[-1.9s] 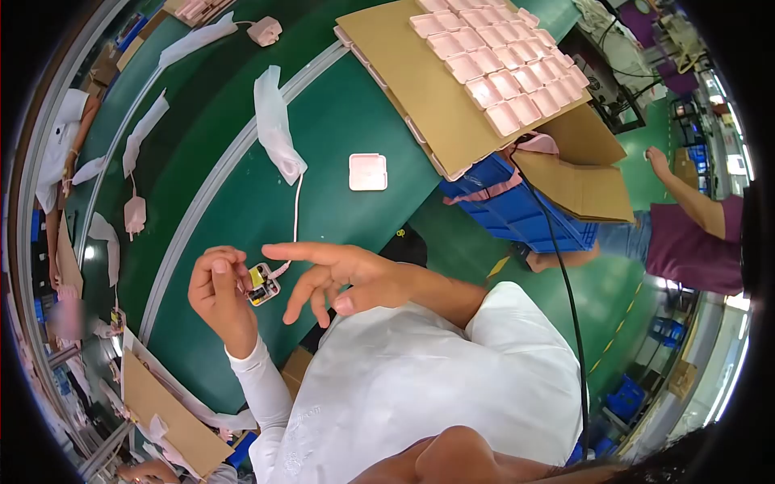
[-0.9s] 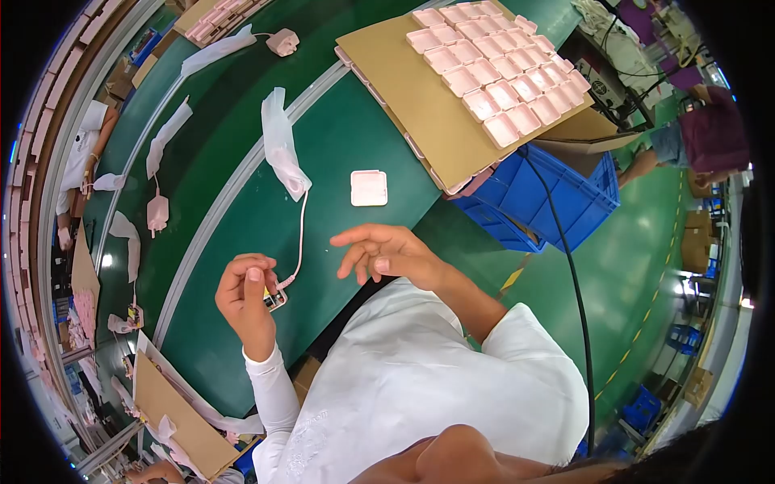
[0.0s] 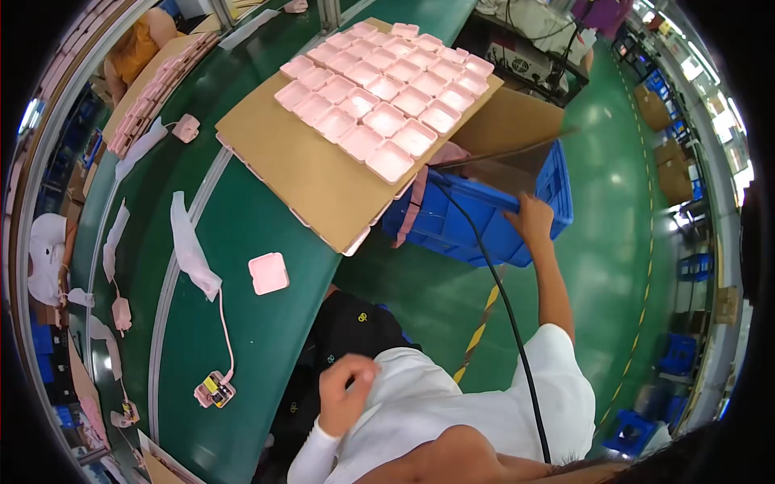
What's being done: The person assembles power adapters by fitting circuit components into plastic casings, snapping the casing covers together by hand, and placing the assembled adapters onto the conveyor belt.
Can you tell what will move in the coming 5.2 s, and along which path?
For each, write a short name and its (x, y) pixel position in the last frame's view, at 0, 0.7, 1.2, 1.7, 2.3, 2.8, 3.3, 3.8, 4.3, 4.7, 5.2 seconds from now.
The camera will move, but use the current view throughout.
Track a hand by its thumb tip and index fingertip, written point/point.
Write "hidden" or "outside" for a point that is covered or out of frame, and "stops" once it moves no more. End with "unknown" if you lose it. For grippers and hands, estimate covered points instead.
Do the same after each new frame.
blue plastic crate: (484, 200) (497, 223) (490, 212) (488, 211) (487, 212) (492, 213) (495, 218) (489, 214) stops
brown cardboard sheets: (503, 149) (503, 149) (503, 149) (503, 149) (503, 149) (503, 149) (503, 149) (503, 149) (556, 160) (526, 151) (548, 152)
pink mesh pouch: (446, 155) (446, 155) (446, 155) (446, 155) (446, 155) (446, 155) (446, 155) (446, 155) (446, 155) (448, 139) (435, 143)
left hand: (369, 369)/(372, 369) (401, 180)/(387, 185) (395, 197)/(389, 174) (393, 168)/(381, 171) (383, 177)/(379, 174) (397, 177)/(394, 174) (404, 178)/(395, 177) (395, 186)/(381, 180) (439, 152)/(435, 151) (447, 133)/(442, 135) (419, 149)/(414, 149)
right hand: (504, 214)/(520, 203) (503, 254)/(515, 250) (499, 234)/(513, 229) (494, 233)/(507, 226) (495, 235)/(506, 231) (500, 236)/(511, 231) (505, 237)/(517, 231) (507, 230)/(526, 214) (500, 195)/(505, 191) (505, 202)/(503, 204) (504, 201)/(503, 199)

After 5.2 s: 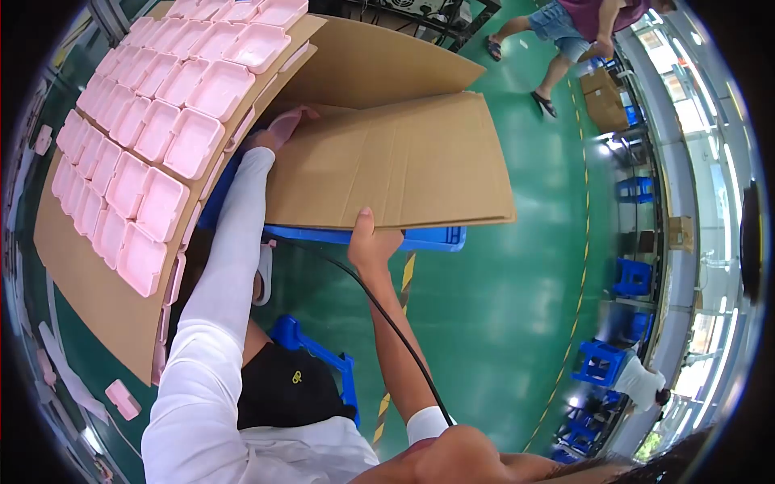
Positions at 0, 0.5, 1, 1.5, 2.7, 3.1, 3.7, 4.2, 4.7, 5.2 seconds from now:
brown cardboard sheets: (390, 166) (494, 191) (644, 260) (417, 190) (425, 195) (397, 187) (376, 187) (368, 190) stops
pink mesh pouch: (285, 125) (316, 142) (364, 291) (321, 423) (304, 399) (308, 401) (310, 401) (367, 433) (435, 237) (427, 240)
left hand: (269, 137)/(264, 137) (292, 151)/(287, 143) (320, 324)/(314, 300) (293, 455)/(286, 438) (284, 428)/(280, 418) (286, 435)/(281, 426) (285, 433)/(280, 422) (326, 468)/(325, 450) (433, 209)/(421, 201) (426, 214)/(402, 212)
right hand: (364, 210)/(367, 202) (516, 286)/(506, 267) (586, 374)/(607, 352) (423, 279)/(408, 257) (429, 303)/(423, 282) (415, 283)/(403, 269) (401, 290)/(386, 275) (441, 330)/(463, 315) (445, 375)/(454, 365) (434, 374)/(439, 367)

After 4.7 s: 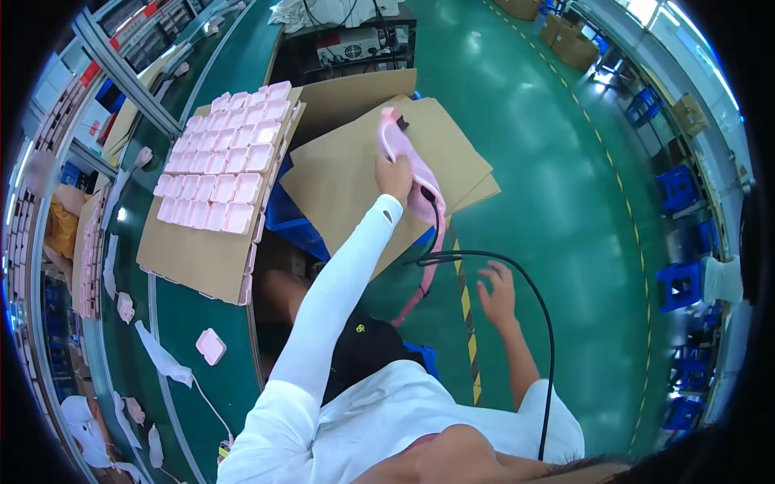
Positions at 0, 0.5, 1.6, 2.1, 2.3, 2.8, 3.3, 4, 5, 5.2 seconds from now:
pink mesh pouch: (414, 172) (414, 182) (413, 151) (399, 151) (410, 165) stops
left hand: (401, 155)/(396, 156) (404, 162)/(393, 172) (311, 407)/(311, 404) (298, 427)/(297, 424) (290, 441)/(291, 438) (229, 464)/(224, 444) (227, 456)/(213, 458) (205, 462)/(193, 447) outside outside/(236, 483)
right hand: (481, 284)/(484, 271) (477, 294)/(478, 285) (409, 156)/(416, 144) (367, 156)/(377, 139) (278, 258)/(272, 251) (262, 483)/(222, 462) (220, 442)/(212, 456) (209, 466)/(187, 439) (242, 453)/(212, 445) (239, 460)/(213, 455)

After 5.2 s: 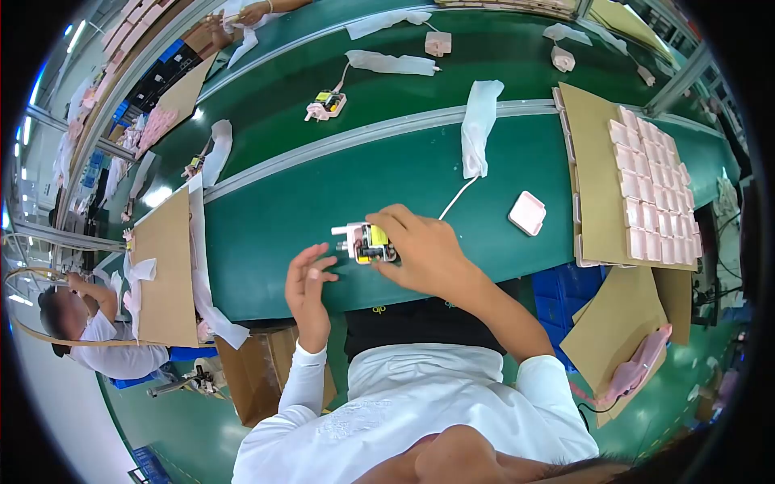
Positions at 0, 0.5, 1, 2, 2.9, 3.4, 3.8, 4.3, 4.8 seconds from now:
pink power adapter with sleeved cord: (371, 242) (364, 263) (389, 267) (386, 278) (387, 283) (400, 299) (400, 292) (412, 290) (428, 285)
pink square casing cover: (527, 213) (527, 213) (466, 252) (399, 292) (397, 293) (407, 307) (406, 299) (417, 295) (432, 288)
left hand: (310, 266)/(318, 245) (333, 269)/(362, 252) (358, 269)/(376, 256) (381, 306)/(373, 273) (388, 305)/(371, 277) (407, 318)/(392, 290) (403, 308)/(388, 285) (416, 302)/(401, 282) (438, 306)/(412, 278)
right hand: (383, 266)/(379, 225) (503, 232)/(517, 192) (467, 276)/(481, 239) (418, 296)/(398, 275) (408, 305)/(408, 259) (432, 260)/(415, 283) (435, 254)/(413, 277) (451, 245)/(422, 270) (488, 244)/(441, 267)

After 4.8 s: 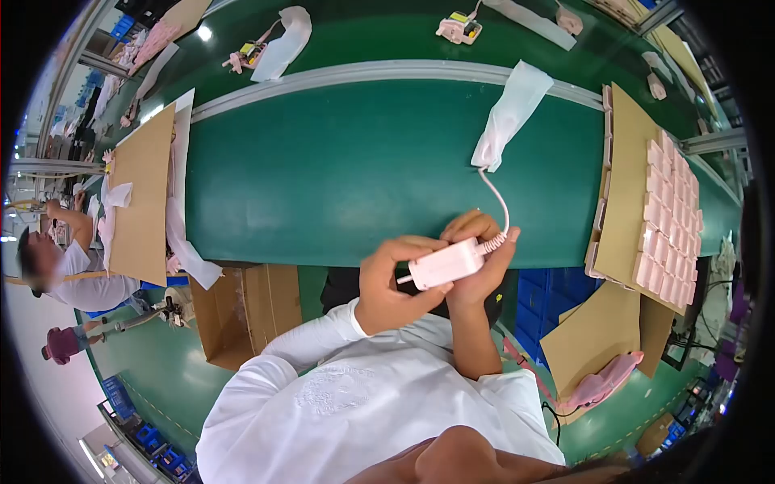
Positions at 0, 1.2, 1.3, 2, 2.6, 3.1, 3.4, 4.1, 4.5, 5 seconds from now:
pink power adapter with sleeved cord: (446, 264) outside outside outside outside outside hidden hidden hidden hidden
pink square casing cover: (448, 267) hidden hidden outside outside hidden hidden hidden hidden hidden
pink power adapter with sleeved cord: (459, 28) (459, 28) (459, 28) (437, 164) (435, 232) (428, 239) (423, 247) (404, 242) (400, 242) (447, 239)
left hand: (447, 286)/(426, 250) outside outside (491, 218)/(508, 125) (420, 243)/(441, 228) (418, 265)/(421, 233) (416, 278)/(419, 240) (416, 270)/(415, 237) (424, 271)/(420, 237) (404, 250)/(414, 229)
right hand: (519, 232)/(460, 243) (531, 222)/(515, 248) (528, 220)/(514, 248) (551, 208)/(521, 169) (533, 235)/(490, 205) (442, 277)/(444, 275) (430, 274)/(440, 271) (434, 259)/(453, 254) (446, 267)/(466, 258) (629, 276)/(639, 270)

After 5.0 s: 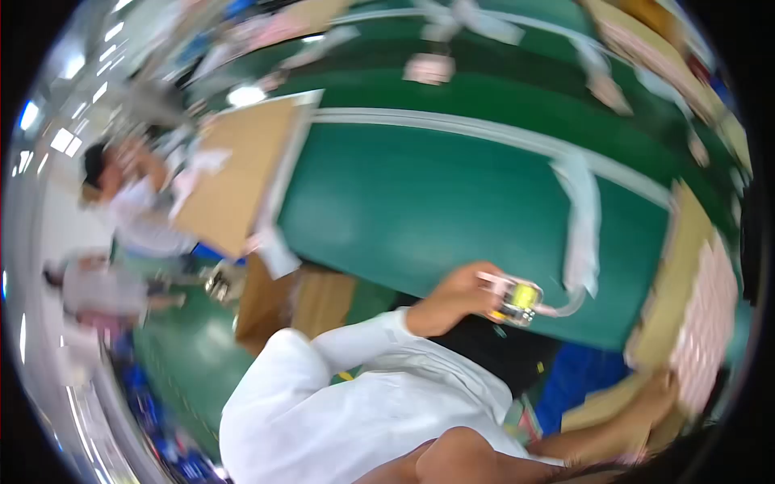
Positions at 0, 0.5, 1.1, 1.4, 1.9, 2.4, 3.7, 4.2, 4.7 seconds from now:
pink power adapter with sleeved cord: (516, 300) (517, 298) (512, 292) (502, 286) (502, 291) (505, 301) (509, 320) (508, 306) (502, 300)
pink square casing cover: hidden (668, 356) (571, 331) (523, 311) (517, 315) (509, 319) (513, 326) (515, 310) (511, 303)
left hand: (496, 298)/(505, 283) (498, 298)/(505, 283) (491, 292)/(499, 276) (485, 292)/(493, 269) (485, 302)/(493, 275) (487, 327)/(495, 286) (508, 334)/(508, 307) (506, 320)/(504, 292) (499, 309)/(494, 276)
right hand: (660, 365)/(670, 361) (655, 363)/(674, 348) (554, 350)/(585, 332) (519, 326)/(543, 302) (520, 331)/(530, 297) (513, 332)/(518, 307) (557, 312)/(530, 309) (558, 294)/(527, 297) (571, 307)/(524, 290)

